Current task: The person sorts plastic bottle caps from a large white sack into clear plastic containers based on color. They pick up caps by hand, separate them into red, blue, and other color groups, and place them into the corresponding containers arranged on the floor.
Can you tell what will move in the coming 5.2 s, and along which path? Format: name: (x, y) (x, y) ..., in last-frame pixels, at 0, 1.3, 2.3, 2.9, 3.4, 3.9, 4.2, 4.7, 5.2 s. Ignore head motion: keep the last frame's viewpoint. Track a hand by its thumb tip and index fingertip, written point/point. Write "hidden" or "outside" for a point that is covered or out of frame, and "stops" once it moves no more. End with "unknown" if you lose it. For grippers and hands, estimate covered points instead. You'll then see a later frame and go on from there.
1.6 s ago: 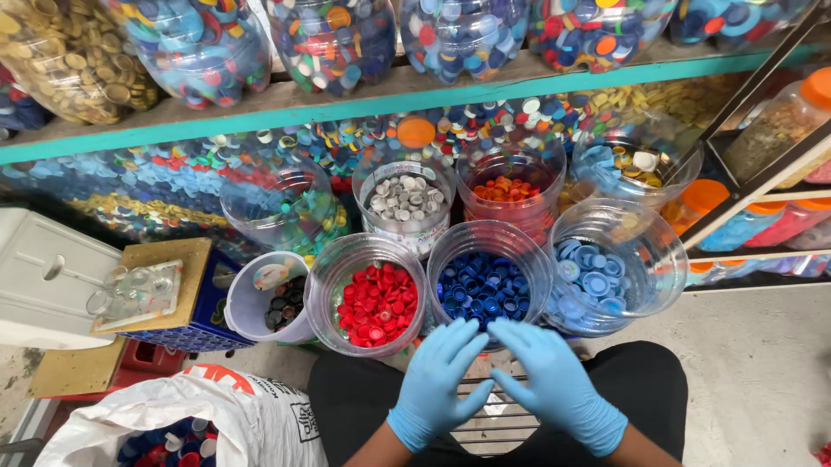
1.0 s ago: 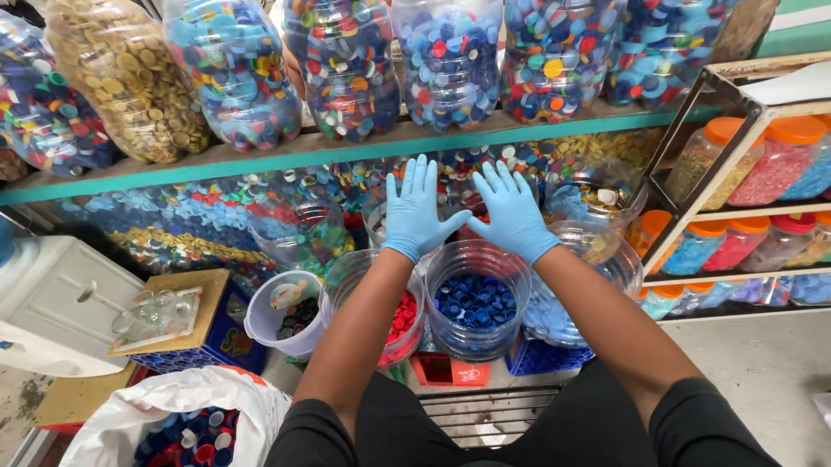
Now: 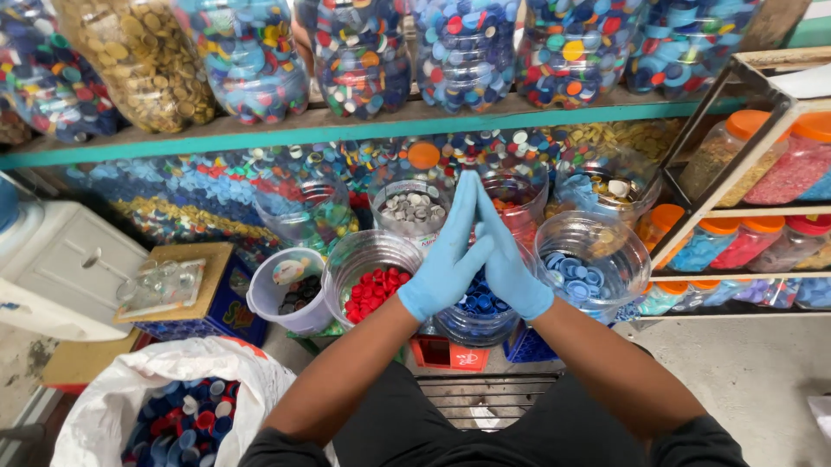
left hand: (494, 238)/(470, 180) (195, 419)/(192, 422) (204, 425)/(198, 416) (271, 385)/(255, 379) (249, 403)/(239, 398) (191, 411)/(180, 399) (188, 413)/(175, 405) stops
right hand: (468, 244)/(469, 201) (482, 384)/(479, 380) stops

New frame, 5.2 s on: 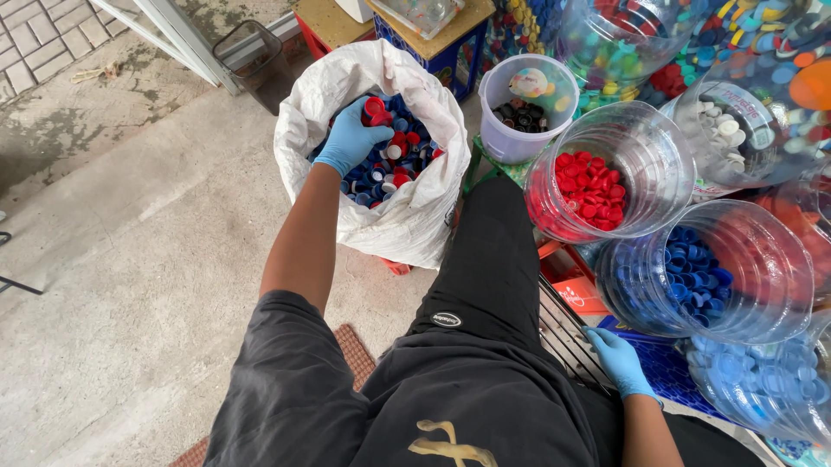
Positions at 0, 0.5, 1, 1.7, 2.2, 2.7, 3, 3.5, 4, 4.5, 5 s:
handful of mostly red bottle caps: (377, 113) (374, 112) (372, 111) (372, 116) (377, 122) (474, 131) (587, 135) (625, 130) (615, 127) stops
dark blue bottle cap: hidden hidden hidden hidden hidden hidden (611, 122) (627, 120) (641, 118) (632, 124) (634, 124)
left hand: (392, 133)/(388, 115) (394, 130)/(386, 111) (391, 124)/(384, 113) (392, 127)/(382, 117) (403, 132)/(393, 107) (501, 108)/(493, 111) (613, 118)/(610, 114) (647, 130)/(647, 122) (638, 119)/(638, 114) (631, 112)/(631, 117) (625, 116)/(636, 117)

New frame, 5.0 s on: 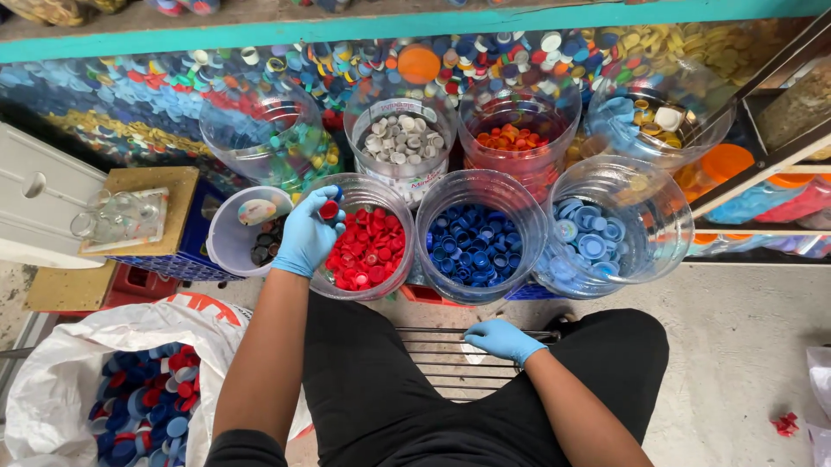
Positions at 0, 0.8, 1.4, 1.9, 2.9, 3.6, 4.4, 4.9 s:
dark blue bottle cap: (338, 195) hidden hidden hidden (345, 192) (450, 190) (477, 181) (404, 171)
left hand: (325, 196)/(334, 189) (341, 181)/(336, 191) (343, 194)/(329, 202) (340, 185)/(331, 197) (355, 201)/(344, 204) (448, 182)/(446, 192) (468, 199)/(477, 185) (403, 197)/(411, 172)
right hand: (466, 337)/(465, 338) (465, 338)/(464, 335) (464, 339)/(463, 336) (464, 338)/(462, 336) (386, 287)/(376, 267) (444, 337)/(438, 328) (441, 348)/(437, 338) (444, 352)/(438, 341)

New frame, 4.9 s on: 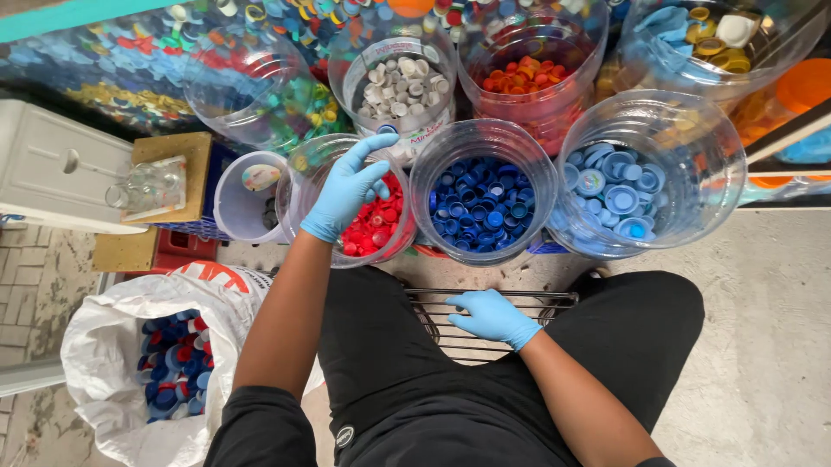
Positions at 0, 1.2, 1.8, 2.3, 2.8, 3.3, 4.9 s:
dark blue bottle cap: (387, 132) (378, 98) (371, 66) hidden hidden hidden hidden
left hand: (387, 163)/(395, 133) (367, 93)/(379, 91) (352, 56)/(377, 64) (380, 42)/(372, 42) (461, 169)/(457, 116) (206, 243)/(187, 230) unknown

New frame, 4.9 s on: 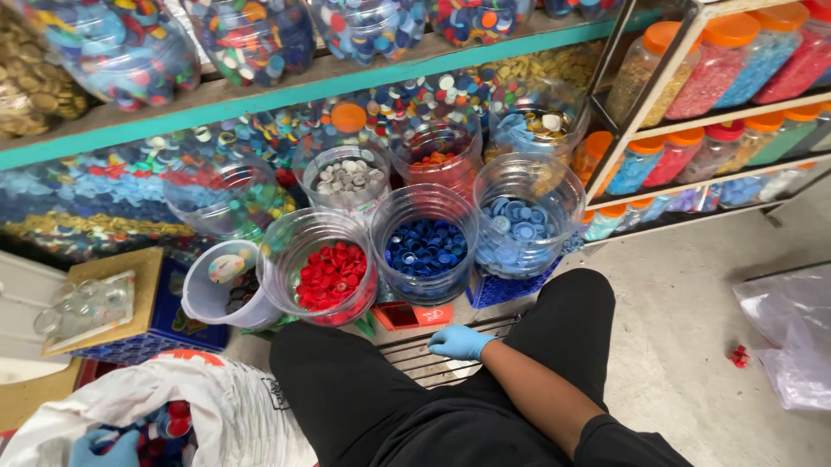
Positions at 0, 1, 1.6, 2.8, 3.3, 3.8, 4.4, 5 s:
handful of mixed-color bottle caps: hidden (46, 451) (191, 344) (343, 335) (343, 330) (341, 326) (337, 322) (330, 332)
red bottle cap: hidden hidden hidden hidden hidden hidden (329, 300) (325, 263)
right hand: (429, 349)/(430, 348) (432, 348)/(431, 345) (372, 352)/(357, 341) (415, 241)/(395, 199) (332, 256)/(312, 238) (327, 291)/(322, 284) (326, 310)/(314, 298) (324, 260)/(315, 250)

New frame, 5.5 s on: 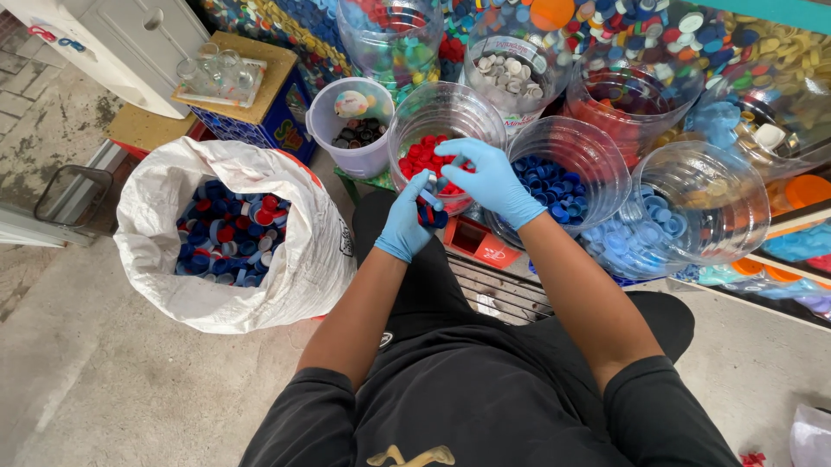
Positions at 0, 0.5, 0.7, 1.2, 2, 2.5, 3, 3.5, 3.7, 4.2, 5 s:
handful of mixed-color bottle caps: (431, 210) (437, 217) (436, 218) (420, 222) (426, 212) (449, 216) (468, 225) (471, 231) (472, 236) (479, 237) (477, 241)
white bottle cap: (431, 176) (447, 163) (510, 97) hidden hidden hidden hidden hidden hidden hidden hidden
light blue bottle cap: (430, 198) (438, 205) (434, 205) (418, 210) (556, 173) (675, 141) (704, 186) hidden hidden hidden hidden
left hand: (428, 168)/(430, 184) (440, 175)/(445, 179) (438, 178)/(447, 175) (424, 180)/(431, 181) (424, 165)/(432, 169) (458, 177)/(458, 184) (468, 179)/(484, 188) (470, 182)/(487, 202) (477, 189)/(488, 203) (497, 199)/(503, 200) (491, 201)/(502, 212)
right hand: (442, 168)/(439, 144) (453, 164)/(453, 158) (507, 107)/(512, 102) (534, 75)/(555, 32) (432, 190)/(433, 182) (673, 145)/(668, 139) (772, 161)/(783, 142) (650, 169)/(644, 149) (590, 185)/(585, 166) (535, 205)/(530, 188) (635, 168)/(638, 162)

